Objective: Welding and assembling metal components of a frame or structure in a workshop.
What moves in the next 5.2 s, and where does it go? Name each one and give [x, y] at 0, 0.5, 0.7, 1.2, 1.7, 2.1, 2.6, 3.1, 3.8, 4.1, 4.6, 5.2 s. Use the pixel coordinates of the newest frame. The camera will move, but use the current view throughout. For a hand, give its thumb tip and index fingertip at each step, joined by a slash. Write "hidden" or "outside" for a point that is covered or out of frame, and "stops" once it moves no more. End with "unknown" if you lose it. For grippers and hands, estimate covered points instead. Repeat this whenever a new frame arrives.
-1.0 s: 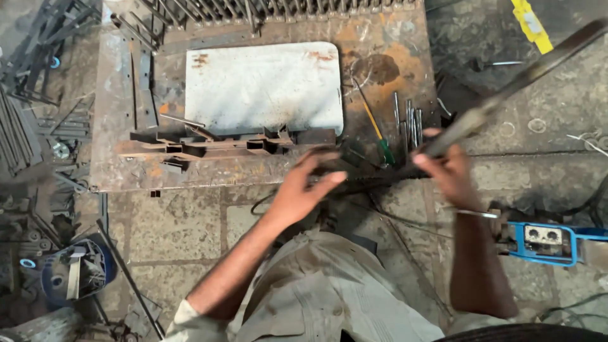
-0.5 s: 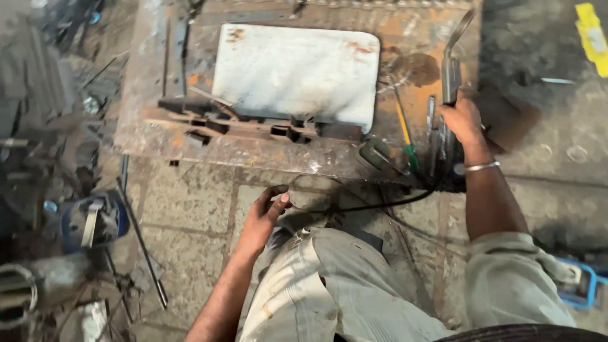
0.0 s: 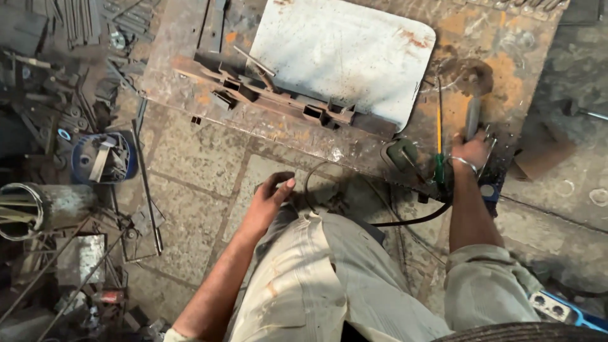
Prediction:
welding torch with black cable: [472, 116] [478, 125] [478, 125] [478, 125] [478, 125] [478, 125] [487, 127] [393, 132] [188, 74] [176, 141] [164, 10] [190, 20]
short shiny metal rod: hidden hidden hidden [488, 142] [466, 135] [331, 175] [201, 210] [168, 35] hidden hidden hidden hidden
left hand: [291, 183]/[292, 177] [294, 167]/[297, 161] [285, 163]/[289, 159] [284, 174]/[286, 171] [343, 172]/[338, 157] [334, 185]/[329, 177] [201, 197]/[206, 201] [173, 33]/[176, 26] [218, 68]/[226, 64] [222, 69]/[230, 65] [223, 81]/[233, 75] [213, 73]/[226, 68]
right hand: [457, 134]/[479, 133] [465, 168]/[483, 172] [479, 172]/[489, 176] [478, 158]/[485, 163] [459, 158]/[462, 156] [448, 131]/[449, 133] [474, 126]/[484, 124] [386, 156]/[387, 156] [190, 105]/[205, 117] [184, 168]/[189, 175] [136, 46]/[164, 46] [175, 74]/[189, 75]

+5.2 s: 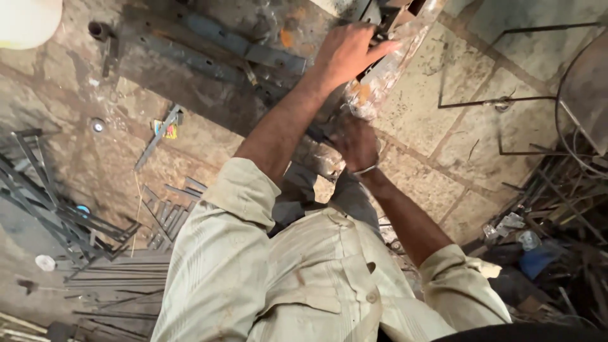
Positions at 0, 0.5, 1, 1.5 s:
short rectangular metal tube piece: hidden hidden [420, 59] [417, 47]
right hand: [334, 135]/[344, 113] [374, 80]/[370, 60] [431, 71]/[445, 50] [444, 47]/[448, 34]

